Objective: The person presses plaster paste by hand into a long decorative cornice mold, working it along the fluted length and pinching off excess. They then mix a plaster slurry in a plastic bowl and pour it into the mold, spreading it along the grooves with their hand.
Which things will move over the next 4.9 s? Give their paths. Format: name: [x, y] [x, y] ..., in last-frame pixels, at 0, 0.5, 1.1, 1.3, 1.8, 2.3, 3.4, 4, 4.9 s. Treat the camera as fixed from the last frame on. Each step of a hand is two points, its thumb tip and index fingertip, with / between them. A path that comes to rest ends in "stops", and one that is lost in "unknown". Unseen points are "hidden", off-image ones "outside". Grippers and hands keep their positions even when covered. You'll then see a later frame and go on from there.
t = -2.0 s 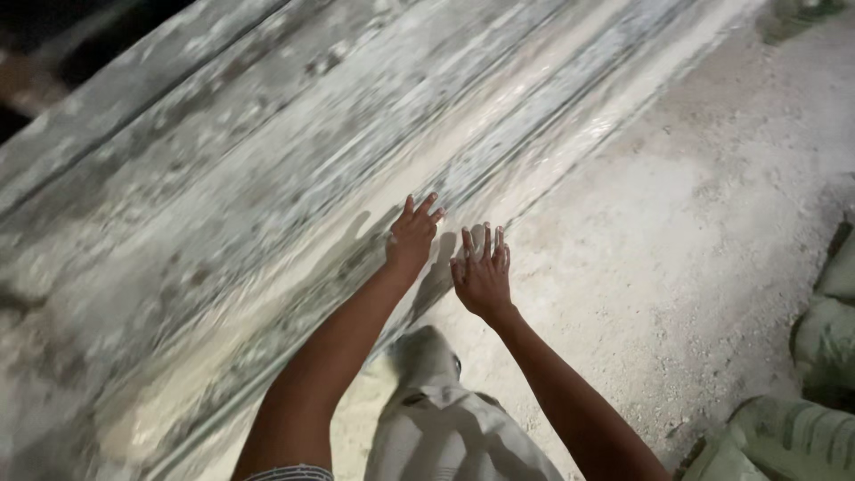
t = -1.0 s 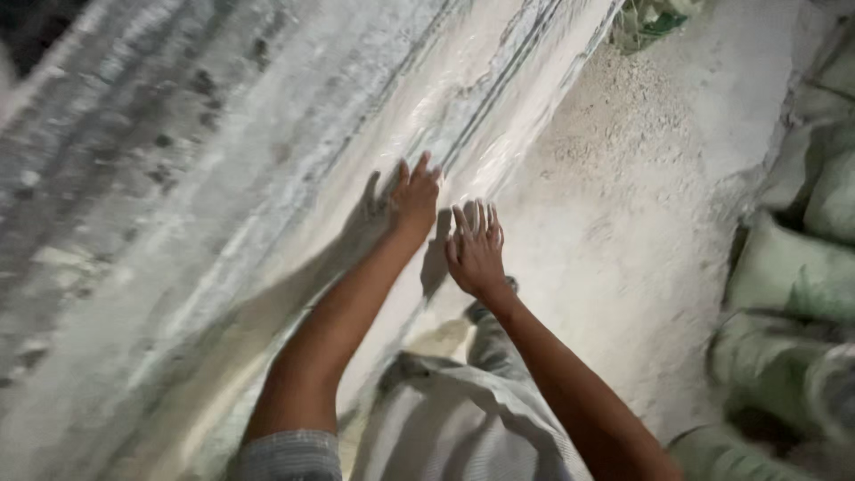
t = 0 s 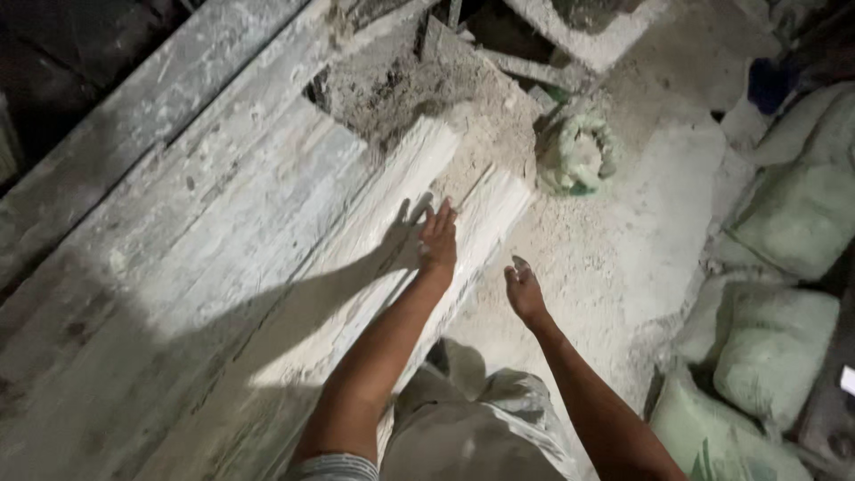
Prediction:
small clump of plaster-soaked fibers: [520, 266] [534, 206] [543, 129] [519, 156] [511, 165] [520, 156] [488, 187] [563, 127] [499, 198]
left hand: [441, 238]/[453, 212] [465, 206]/[480, 176] [536, 153]/[519, 135] [485, 187]/[481, 183] [463, 257]/[459, 262] [414, 304]/[403, 304] [516, 201]/[495, 188] [505, 200]/[490, 197] [491, 220]/[481, 212]
right hand: [507, 263]/[513, 253] [520, 204]/[519, 190] [522, 151]/[516, 138] [518, 179]/[504, 166] [511, 180]/[500, 180] [519, 167]/[515, 162] [481, 182]/[482, 195] [542, 137]/[534, 142] [499, 203]/[493, 199]

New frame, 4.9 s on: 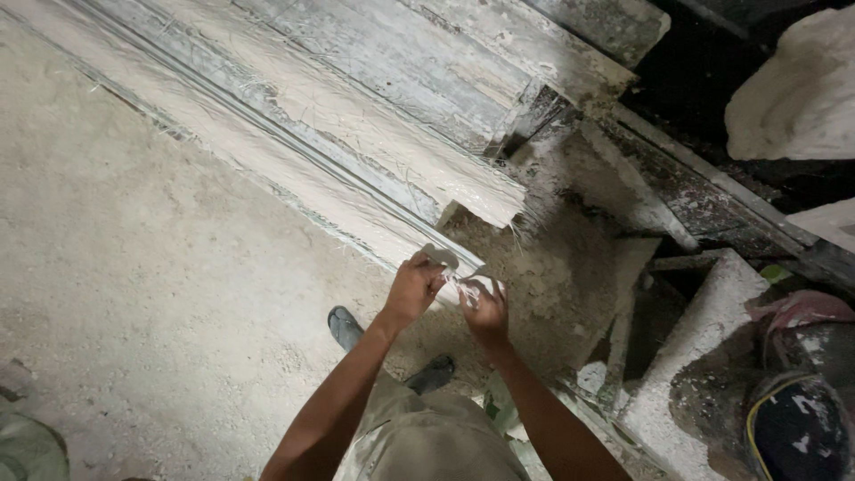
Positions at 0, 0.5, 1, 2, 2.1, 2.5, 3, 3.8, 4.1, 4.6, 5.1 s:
left hand: [441, 280]/[448, 269] [432, 269]/[437, 269] [415, 258]/[421, 246] [438, 321]/[444, 304] [420, 303]/[417, 293] [407, 293]/[398, 271] [327, 221]/[319, 202] [320, 215]/[301, 195] [280, 188]/[262, 173] [240, 160]/[224, 146] [166, 108]/[175, 99]
right hand: [461, 293]/[464, 285] [463, 291]/[469, 283] [460, 282]/[469, 278] [497, 284]/[502, 270] [495, 285]/[500, 266] [415, 274]/[415, 235] [322, 210]/[317, 167] [328, 215]/[333, 180] [285, 186]/[276, 153] [247, 160]/[240, 123] [201, 120]/[201, 88]

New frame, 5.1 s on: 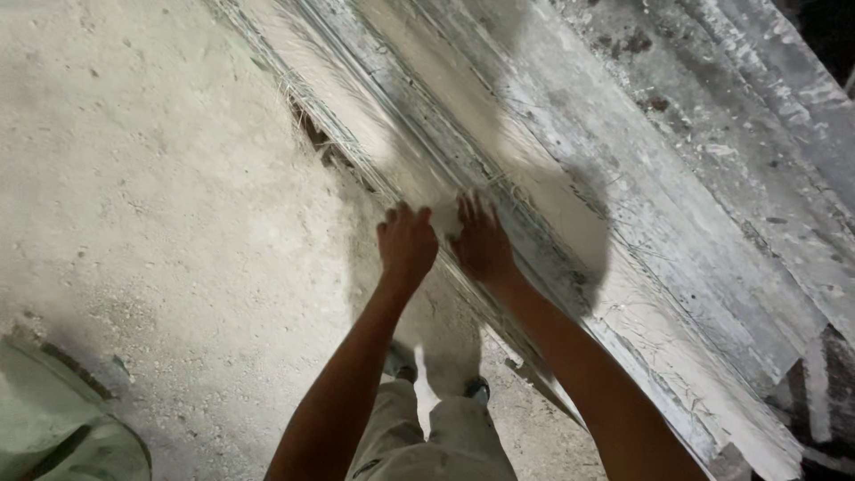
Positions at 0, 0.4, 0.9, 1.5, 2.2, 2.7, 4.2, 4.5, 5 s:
left hand: [428, 227]/[429, 211] [454, 280]/[456, 260] [376, 186]/[371, 162] [266, 46]/[259, 27] [227, 6]/outside outside outside outside outside
right hand: [447, 238]/[455, 203] [487, 284]/[499, 250] [378, 166]/[385, 123] [258, 25]/outside outside outside outside outside outside

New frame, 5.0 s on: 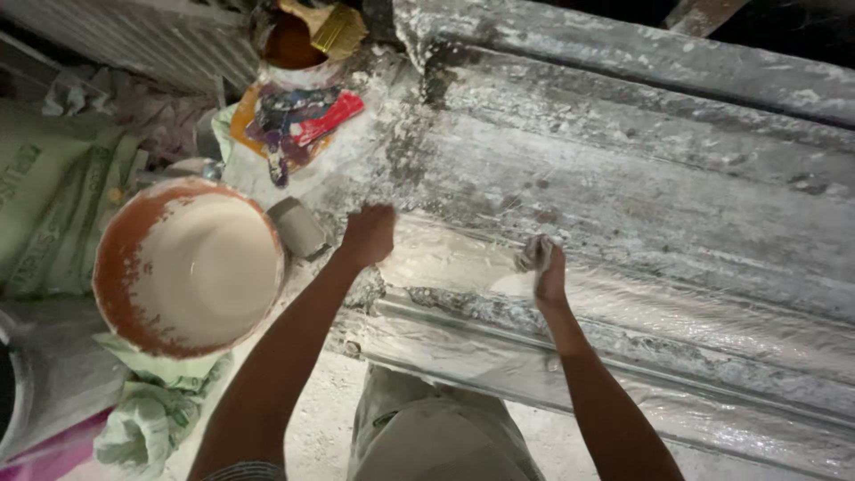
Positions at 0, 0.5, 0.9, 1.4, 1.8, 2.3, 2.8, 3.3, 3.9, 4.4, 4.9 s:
left hand: [390, 224]/[393, 213] [377, 259]/[388, 245] [396, 227]/[415, 224] [568, 265]/[595, 260] [698, 293]/[709, 288] outside outside outside outside outside outside
right hand: [554, 229]/[534, 244] [417, 258]/[420, 236] [491, 283]/[522, 259] [575, 303]/[607, 283] [692, 329]/[728, 310] outside outside outside outside outside outside

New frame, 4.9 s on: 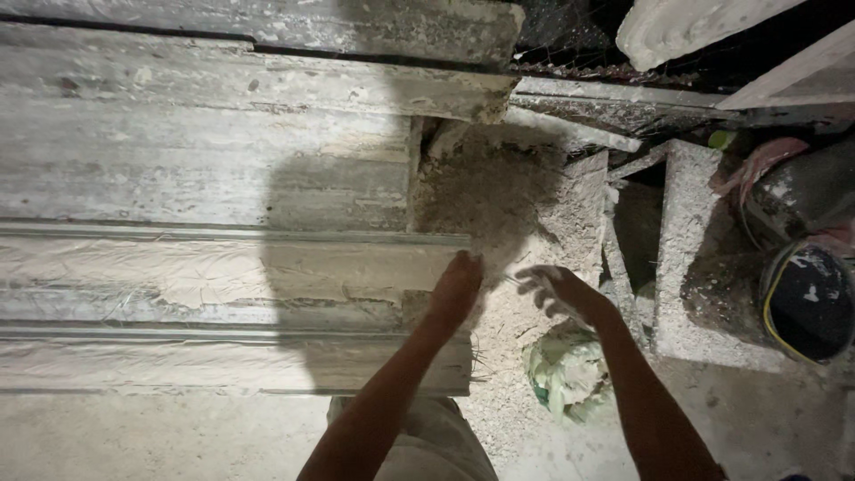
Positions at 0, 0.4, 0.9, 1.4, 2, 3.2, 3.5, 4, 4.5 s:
left hand: [480, 272]/[485, 247] [449, 270]/[443, 253] [458, 293]/[446, 264] [445, 323]/[428, 295] [394, 298]/[370, 285] [215, 283]/[202, 277] [143, 277]/[127, 270] outside outside
right hand: [532, 278]/[520, 280] [456, 274]/[452, 260] [461, 262]/[455, 244] [464, 293]/[460, 253] [396, 291]/[377, 257] [211, 271]/[186, 237] [132, 268]/[107, 232] outside outside

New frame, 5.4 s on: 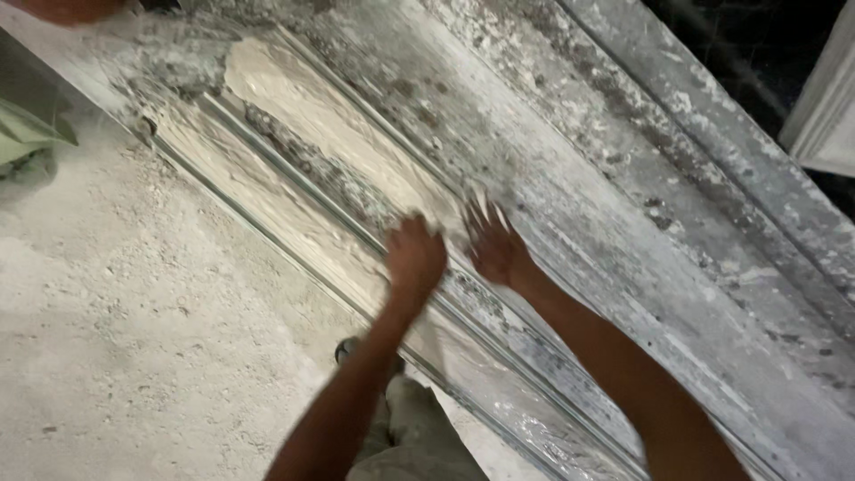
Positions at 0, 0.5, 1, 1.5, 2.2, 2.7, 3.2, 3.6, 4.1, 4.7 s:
left hand: [436, 229]/[420, 222] [408, 240]/[399, 222] [316, 151]/[307, 140] [308, 138]/[301, 124] [273, 70]/[269, 68] [283, 54]/[274, 51] [463, 253]/[460, 236] [569, 382]/[564, 361] outside outside
right hand: [468, 248]/[465, 209] [410, 220]/[409, 180] [322, 131]/[313, 90] [354, 162]/[352, 117] [286, 102]/[303, 62] [337, 147]/[364, 113] [483, 269]/[510, 241] [614, 377]/[634, 356] outside/[778, 472] outside

